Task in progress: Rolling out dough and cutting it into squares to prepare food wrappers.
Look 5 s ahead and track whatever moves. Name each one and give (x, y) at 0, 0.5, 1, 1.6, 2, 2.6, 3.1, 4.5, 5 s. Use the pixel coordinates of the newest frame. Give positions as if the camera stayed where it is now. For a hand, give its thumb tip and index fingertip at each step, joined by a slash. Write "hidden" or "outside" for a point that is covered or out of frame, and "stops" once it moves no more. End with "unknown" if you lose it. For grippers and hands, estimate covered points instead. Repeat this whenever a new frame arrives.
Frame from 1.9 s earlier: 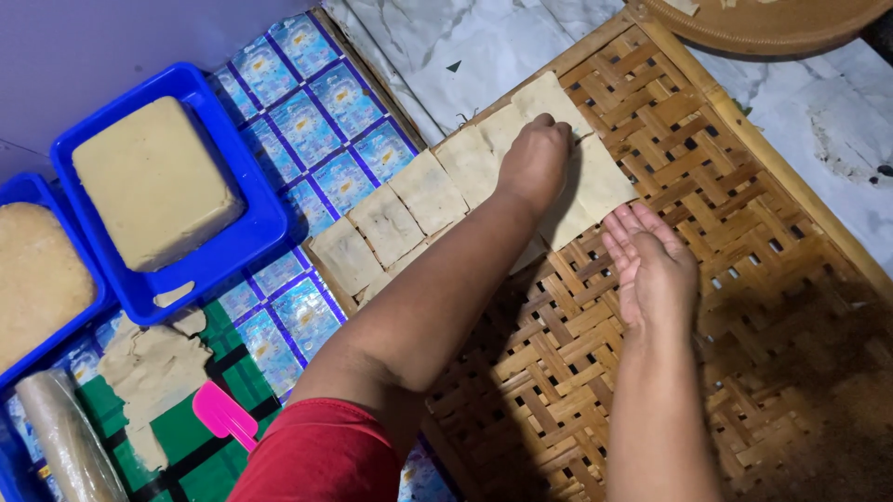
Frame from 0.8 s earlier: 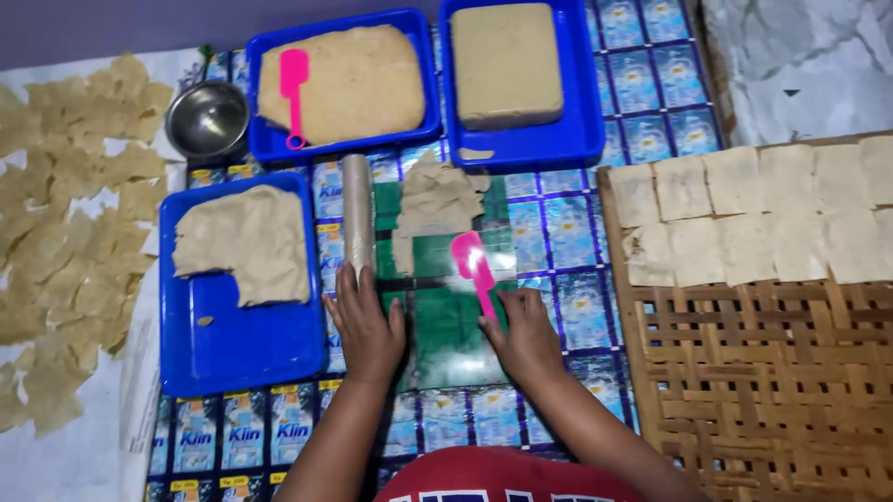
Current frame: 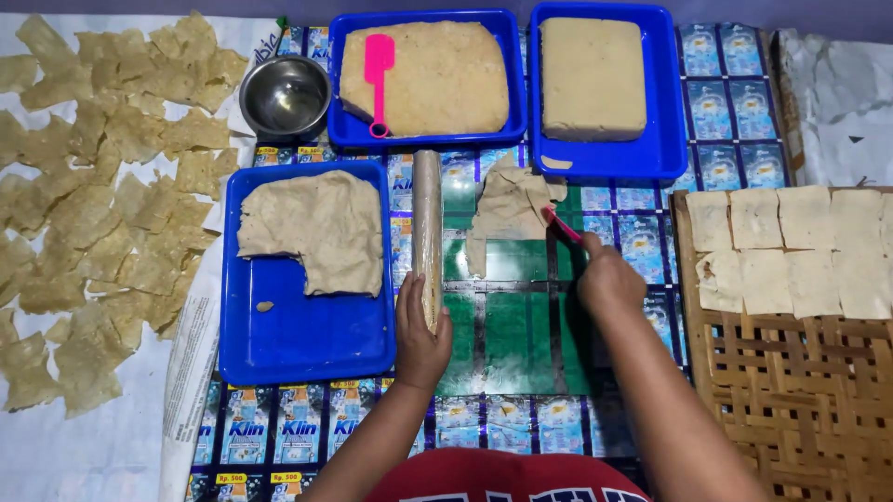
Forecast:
pink plastic spatula: (575, 238) (623, 227) (585, 207) (566, 221) (524, 258) (528, 259) (509, 234) (518, 360) (518, 360)
plastic-wrapped rolling pin: (427, 240) (445, 234) (444, 234) (441, 233) (440, 233) (440, 230) (438, 232) (527, 220) (522, 227)
small piece of beige dough: (512, 205) (520, 202) (517, 209) (516, 233) (516, 226) (519, 211) (518, 208) (527, 212) (523, 223)
left hand: (445, 310)/(424, 279) (449, 306)/(423, 274) (449, 310)/(423, 279) (450, 311)/(424, 280) (448, 309)/(422, 278) (448, 307)/(423, 277) (447, 308)/(422, 277) (504, 215)/(487, 209) (473, 208)/(465, 220)
right hand: (596, 267)/(583, 246) (624, 235)/(623, 231) (578, 215)/(581, 216) (586, 239)/(578, 230) (522, 265)/(539, 272) (523, 264)/(538, 271) (510, 241)/(525, 242) (560, 192)/(577, 207) (555, 199)/(565, 213)

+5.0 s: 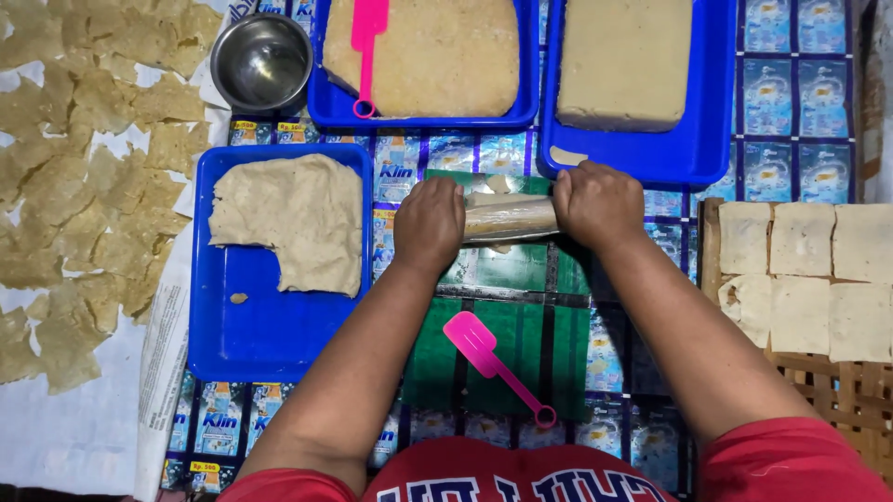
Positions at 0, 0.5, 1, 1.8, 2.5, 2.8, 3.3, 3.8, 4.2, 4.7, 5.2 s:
plastic-wrapped rolling pin: (511, 219) (521, 214) (522, 230) (515, 290) (504, 256) (505, 229) (511, 217) (509, 244) (506, 268) (508, 217) (509, 230)
small piece of beige dough: (508, 219) (518, 208) (521, 218) (518, 236) (504, 231) (506, 225) stops
left hand: (461, 188)/(453, 200) (479, 179)/(467, 187) (481, 192)/(472, 151) (480, 301)/(479, 264) (465, 229)/(454, 194) (460, 181)/(449, 142) (468, 153)/(451, 112) (462, 218)/(454, 181) (461, 258)/(452, 218) (461, 161)/(451, 128) (460, 187)/(451, 149)
right hand: (562, 178)/(574, 194) (566, 186)/(581, 199) (559, 194)/(563, 145) (559, 312)/(555, 268) (538, 226)/(552, 184) (537, 179)/(553, 134) (550, 141)/(578, 94) (549, 212)/(574, 164) (548, 254)/(576, 210) (546, 157)/(565, 118) (548, 180)/(569, 139)

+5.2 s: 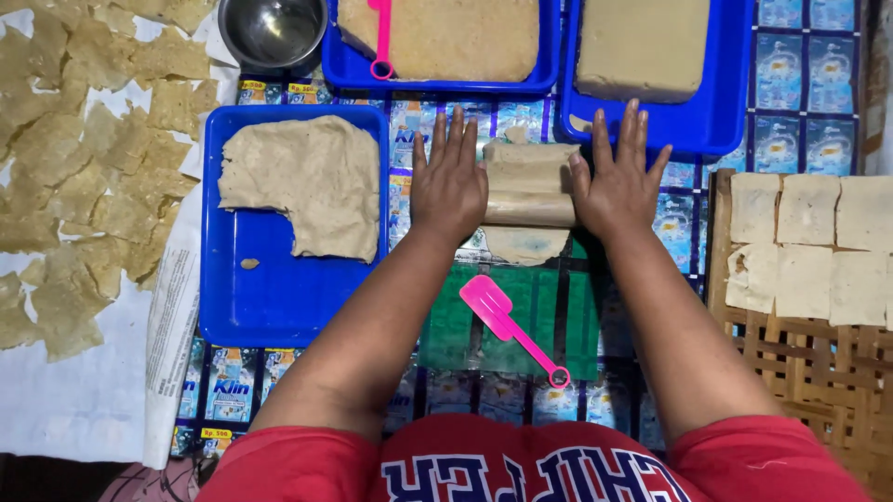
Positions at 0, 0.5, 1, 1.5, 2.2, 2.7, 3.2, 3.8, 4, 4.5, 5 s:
plastic-wrapped rolling pin: (530, 209) (520, 245) (521, 226) (519, 192) (513, 227) (535, 244) (572, 199) (522, 235) (512, 229) (510, 179) (503, 204)
small piece of beige dough: (529, 201) (525, 202) (517, 204) (514, 207) (516, 192) (526, 193) (541, 188) (514, 192) (515, 192) (510, 202) (509, 176)
left hand: (481, 162)/(473, 120) (482, 253)/(476, 213) (482, 202)/(463, 165) (468, 143)/(464, 100) (474, 225)/(463, 181) (487, 236)/(502, 212) (549, 158)/(543, 114) (477, 241)/(487, 208) (459, 247)/(449, 196) (447, 137)/(433, 77) (458, 186)/(451, 159)
right hand: (575, 157)/(599, 114) (549, 261)/(574, 219) (536, 204)/(570, 160) (534, 127)/(564, 76) (537, 224)/(548, 182) (590, 270)/(576, 229) (601, 174)/(629, 140) (557, 260)/(554, 217) (504, 251)/(528, 193) (507, 123)/(530, 64) (522, 191)/(531, 162)

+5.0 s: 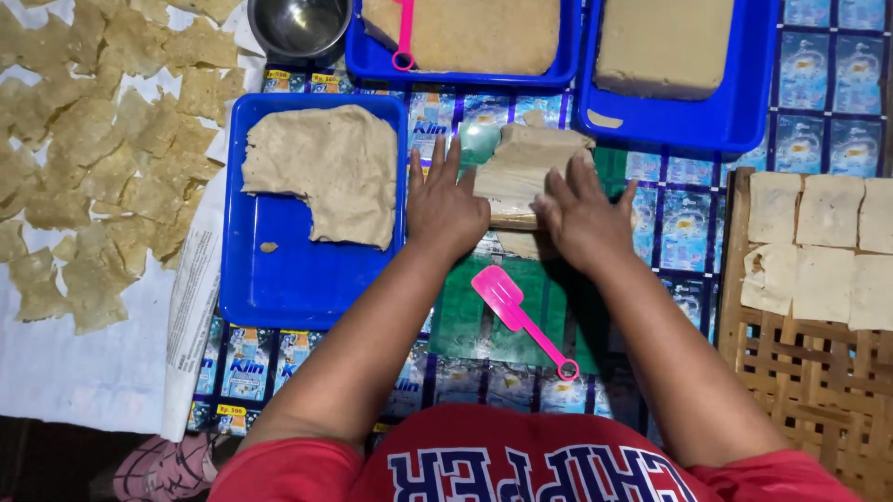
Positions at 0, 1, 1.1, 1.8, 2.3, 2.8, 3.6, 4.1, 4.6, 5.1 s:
plastic-wrapped rolling pin: (522, 215) (551, 282) (565, 288) (576, 220) (532, 241) (549, 170) (551, 201) (537, 230) (541, 230) (545, 207)
small piece of beige dough: (529, 187) (552, 199) (555, 200) (555, 201) (533, 205) (537, 207) stops
left hand: (478, 196)/(471, 169) (530, 231)/(528, 179) (560, 231)/(575, 183) (543, 172)/(543, 147) (494, 219)/(489, 181) (511, 189)/(507, 150) (514, 152)/(492, 103) (494, 211)/(485, 173) (498, 201)/(486, 166) (499, 163)/(480, 125)
right hand: (541, 202)/(551, 174) (569, 325)/(593, 281) (572, 336)/(606, 295) (610, 259)/(617, 213) (566, 230)/(572, 190) (587, 200)/(590, 154) (600, 142)/(619, 98) (585, 209)/(602, 166) (591, 198)/(612, 157) (597, 155)/(620, 112)

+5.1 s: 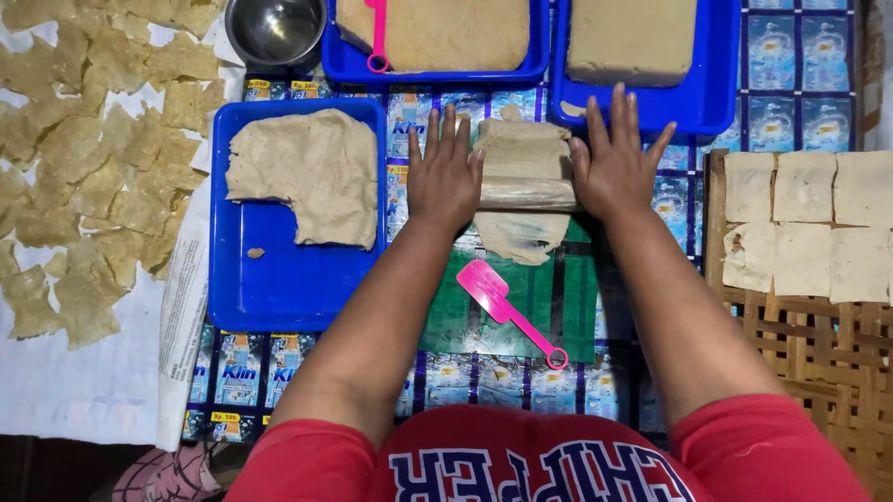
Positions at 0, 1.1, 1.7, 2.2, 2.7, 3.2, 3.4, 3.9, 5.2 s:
pink plastic spatula: (509, 311) (520, 313) (563, 288) (564, 260) (607, 207) (630, 238) (641, 229) (618, 227) (528, 320)
plastic-wrapped rolling pin: (527, 194) (435, 176) (443, 180) (441, 175) (443, 175) (443, 176) (444, 177) (443, 177) (438, 191)
left hand: (480, 153)/(461, 117) (437, 250)/(437, 224) (439, 257)/(443, 236) (439, 254)/(443, 234) (439, 253)/(443, 233) (438, 253)/(444, 234) (440, 254)/(444, 235) (439, 255)/(443, 235) (436, 265)/(446, 252)
right hand: (574, 141)/(595, 100) (515, 326)/(527, 325) (560, 291)/(573, 289) (560, 256)/(573, 257) (593, 205)/(607, 209) (609, 240)/(617, 239) (616, 234)/(626, 230) (598, 234)/(606, 231) (516, 316)/(531, 312)

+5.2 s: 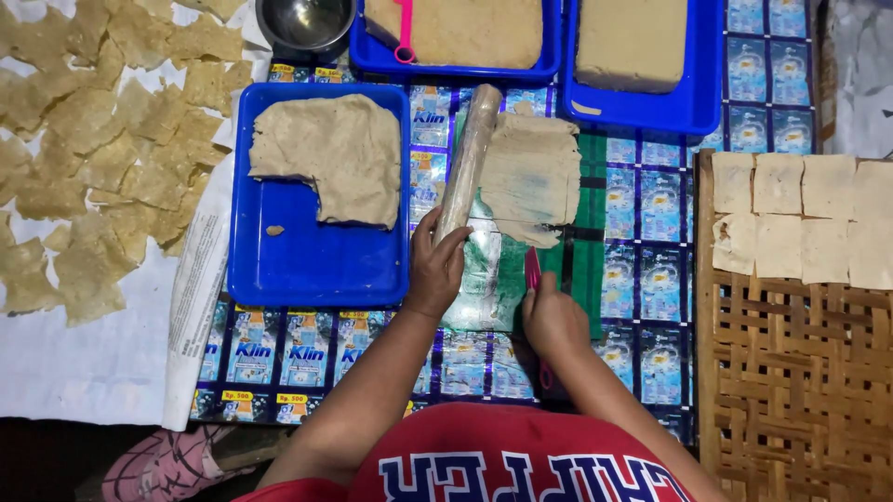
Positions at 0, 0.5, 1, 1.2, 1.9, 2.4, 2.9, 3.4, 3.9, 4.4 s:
pink plastic spatula: (536, 304) (503, 279) (506, 229) (509, 208) (649, 185) (638, 185) (606, 177) (555, 174) (616, 269) (616, 160)
plastic-wrapped rolling pin: (467, 169) (454, 166) (454, 160) (453, 159) (459, 157) (458, 158) (456, 158) stops
right hand: (530, 296)/(542, 294) (500, 265)/(510, 265) (503, 216)/(513, 218) (505, 193)/(515, 196) (621, 187)/(627, 184) (614, 191)/(616, 186) (577, 179)/(584, 179) (532, 174)/(531, 174) (581, 264)/(579, 244) (598, 147)/(593, 146)

